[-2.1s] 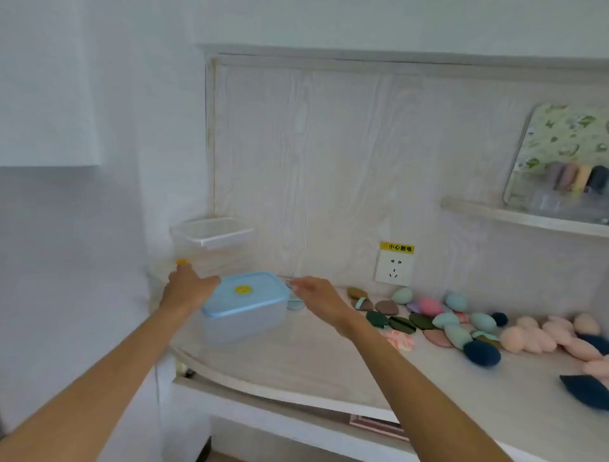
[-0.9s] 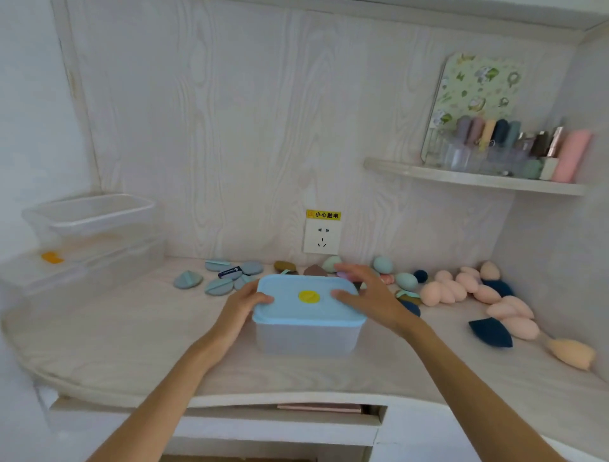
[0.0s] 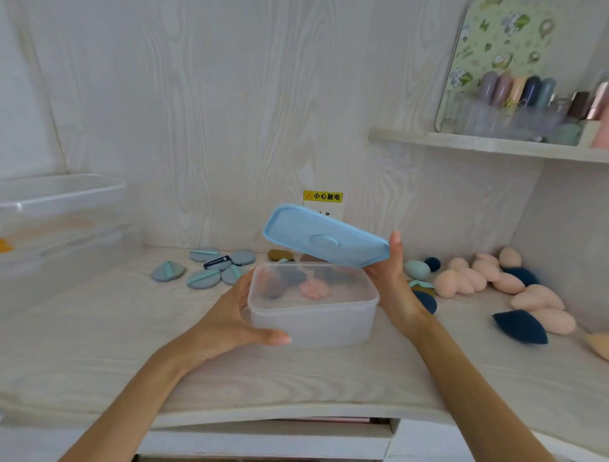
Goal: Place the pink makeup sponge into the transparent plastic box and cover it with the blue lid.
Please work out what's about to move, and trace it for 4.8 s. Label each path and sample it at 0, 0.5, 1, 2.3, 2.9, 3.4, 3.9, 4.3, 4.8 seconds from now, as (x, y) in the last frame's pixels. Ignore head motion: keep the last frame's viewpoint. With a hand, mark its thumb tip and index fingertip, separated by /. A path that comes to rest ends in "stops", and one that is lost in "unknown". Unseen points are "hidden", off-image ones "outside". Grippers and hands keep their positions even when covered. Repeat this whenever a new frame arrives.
transparent plastic box: (313, 310) (313, 308) (321, 312) (381, 323) (434, 326) (431, 327) (438, 326) (437, 334) (440, 339)
blue lid: (325, 238) (307, 255) (308, 263) stops
pink makeup sponge: (447, 283) (447, 283) (447, 283) (446, 287) (398, 306) (387, 304) (389, 303) (388, 308) (394, 307)
pink makeup sponge: hidden hidden hidden hidden (476, 278) (476, 278) (476, 278) (457, 284) (439, 295)
navy egg-shaped makeup sponge: (425, 302) (453, 322) (481, 342) (407, 267) stops
mint green makeup sponge: (393, 291) (393, 291) (422, 311) (383, 274) stops
left hand: (288, 341)/(278, 271) (290, 347)/(281, 267) (276, 279)/(285, 275) (327, 284)/(343, 275) (380, 289)/(382, 262) (386, 314)/(385, 275) (390, 307)/(397, 270) (377, 306)/(398, 274) (395, 313)/(403, 274)
right hand: (386, 229)/(347, 244) (360, 252)/(359, 237) (426, 311)/(451, 295) (444, 291)/(433, 282) (390, 316)/(398, 289) (387, 314)/(389, 313) (424, 302)/(402, 294) (457, 284)/(468, 275) (435, 293)/(424, 285)

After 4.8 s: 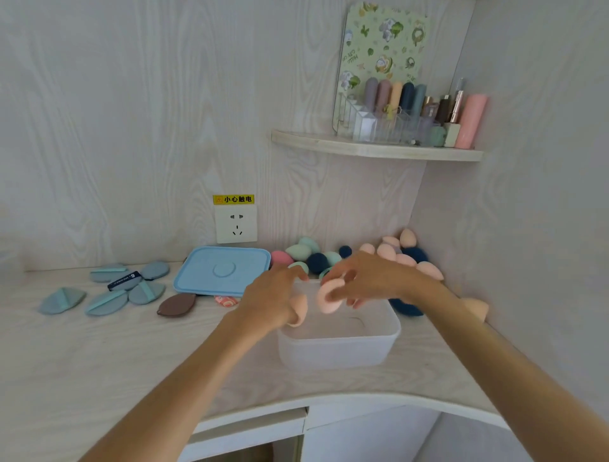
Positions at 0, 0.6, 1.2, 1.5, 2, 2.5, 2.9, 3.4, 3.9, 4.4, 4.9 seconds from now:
transparent plastic box: (338, 330) (333, 330) (330, 327) (331, 333) (329, 336) (330, 325) (325, 322) (318, 330) (317, 331) (318, 319) (321, 318)
pink makeup sponge: (297, 309) (294, 316) (293, 314) (289, 318) (287, 324) (285, 323) (284, 325) (295, 347) stops
pink makeup sponge: (330, 295) (313, 306) (311, 306) (309, 311) (304, 311) (303, 310) (298, 310) (303, 316) (303, 315) (300, 315) (304, 317)
pink makeup sponge: (431, 293) (431, 293) (431, 293) (431, 293) (431, 293) (429, 292) (410, 252) (314, 299) (309, 298) (303, 303) (306, 304)
pink makeup sponge: (416, 280) (416, 280) (416, 280) (416, 280) (416, 280) (416, 280) (416, 280) (416, 280) (416, 280) (416, 280) (389, 241)
left hand: (299, 313)/(307, 274) (296, 303)/(311, 287) (295, 298)/(305, 286) (293, 314)/(302, 292) (291, 313)/(318, 291) (287, 308)/(312, 289) (287, 317)/(306, 289) (307, 319)/(308, 291) (309, 324)/(317, 283) (299, 318)/(307, 289) (307, 317)/(310, 289)
right hand: (325, 296)/(320, 286) (313, 313)/(317, 301) (310, 315)/(312, 295) (310, 317)/(309, 299) (306, 318)/(311, 305) (427, 293)/(426, 282) (406, 257)/(412, 251) (306, 307)/(309, 294) (303, 315)/(318, 291) (391, 246)/(384, 243) (388, 244)/(394, 230)

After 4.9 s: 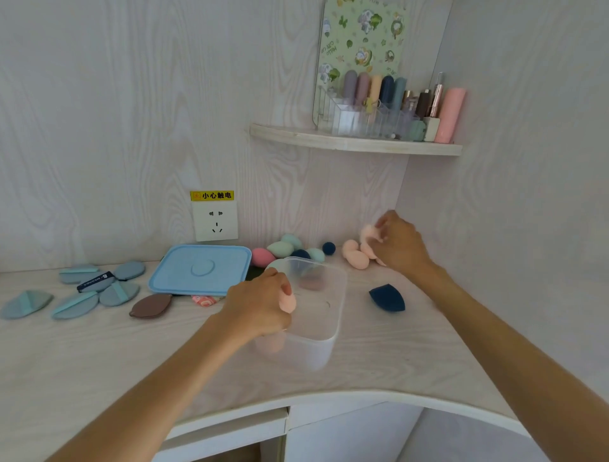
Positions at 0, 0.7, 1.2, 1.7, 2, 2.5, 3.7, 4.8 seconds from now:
pink makeup sponge: (370, 236) (297, 281) hidden hidden hidden hidden (264, 278) (265, 278)
pink makeup sponge: (357, 259) (357, 259) (357, 259) (350, 256) (351, 263) (298, 279) (286, 283) (286, 281)
pink makeup sponge: (366, 251) (366, 251) (366, 251) (366, 251) (366, 251) (366, 251) (364, 255) (301, 304)
left hand: (286, 315)/(291, 286) (297, 314)/(303, 281) (284, 306)/(284, 266) (284, 314)/(283, 287) (281, 309)/(284, 281) (280, 310)/(280, 284) (284, 313)/(288, 272) (283, 312)/(291, 272)
right hand: (370, 239)/(376, 225) (295, 285)/(301, 281) (296, 283)/(288, 275) (358, 253)/(354, 241) (361, 265)/(357, 250) (303, 274)/(305, 274) (371, 261)/(368, 240) (294, 298)/(302, 298)

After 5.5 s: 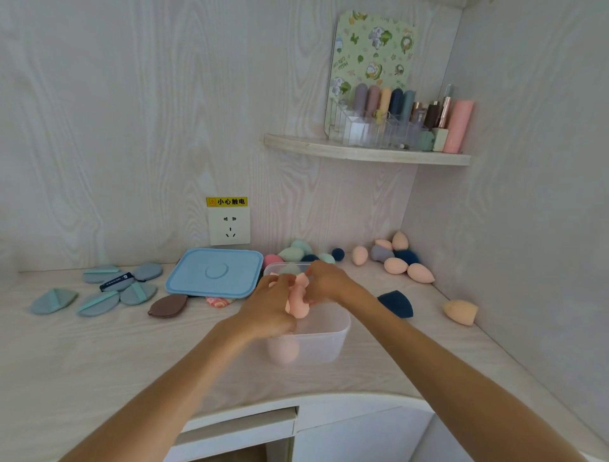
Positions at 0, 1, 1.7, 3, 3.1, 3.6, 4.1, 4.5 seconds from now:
pink makeup sponge: (421, 273) (414, 272) (321, 279) (300, 317) stops
pink makeup sponge: (396, 266) (396, 266) (396, 266) (396, 266) (391, 264) (384, 247) (313, 331) (306, 336)
left hand: (295, 322)/(298, 276) (292, 320)/(302, 280) (293, 319)/(302, 278) (298, 301)/(306, 296) (298, 300)/(307, 295) (298, 301)/(308, 294) (307, 310)/(308, 299) (301, 300)/(311, 299)
right hand: (303, 299)/(307, 285) (418, 273)/(423, 265) (313, 292)/(311, 276) (373, 250)/(366, 245) (398, 259)/(400, 251) (382, 252)/(395, 245) (305, 328)/(315, 318) (311, 331)/(313, 325)

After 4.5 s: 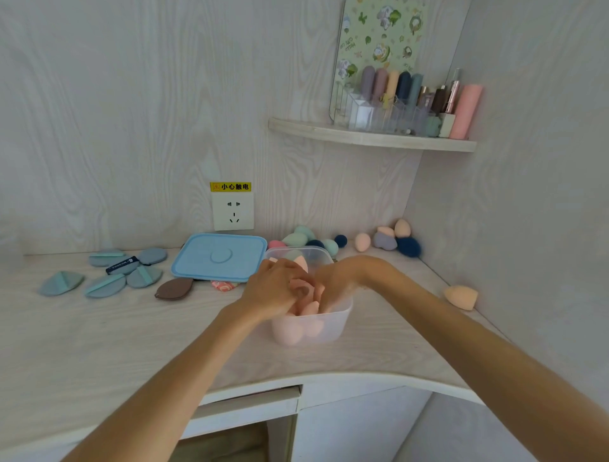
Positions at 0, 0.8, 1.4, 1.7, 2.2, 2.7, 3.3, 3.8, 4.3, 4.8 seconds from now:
peach-orange makeup sponge: (462, 297) (462, 297) (335, 264) (329, 300) (329, 302) (329, 310) stops
pink makeup sponge: (362, 242) (362, 242) (362, 242) (362, 242) (362, 242) (362, 242) (362, 242) (362, 242) (362, 242) (345, 212)
left hand: (306, 284)/(315, 284) (314, 293)/(316, 292) (312, 303)/(319, 291) (314, 304)/(314, 301) (309, 307)/(319, 301) (313, 302)/(316, 287) (313, 306)/(318, 299) (316, 306)/(315, 305) (313, 300)/(318, 287) (316, 297)/(316, 285)
right hand: (316, 314)/(317, 309) (421, 263)/(427, 258) (342, 261)/(335, 255) (323, 300)/(326, 286) (322, 299)/(330, 281) (332, 314)/(330, 290) (332, 307)/(328, 291) (332, 307)/(322, 300) (373, 254)/(357, 225) (345, 212)/(351, 201)

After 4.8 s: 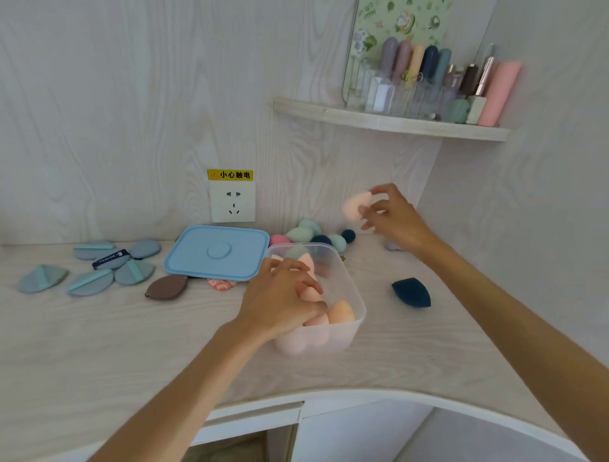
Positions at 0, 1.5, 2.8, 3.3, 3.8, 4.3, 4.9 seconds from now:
pink makeup sponge: (357, 206) (334, 296) stops
pale peach makeup sponge: hidden hidden (331, 259) (328, 278) stops
left hand: (324, 302)/(323, 287) (309, 284)/(330, 281) (307, 288)/(329, 285) (304, 287)/(327, 290) (304, 286)/(322, 267) (305, 284)/(330, 265) (304, 286)/(330, 263)
right hand: (358, 207)/(364, 194) (365, 236)/(359, 233) (333, 266)/(328, 241) (325, 281)/(330, 260) (321, 277)/(333, 265) (401, 225)/(394, 213) (387, 241)/(395, 214)

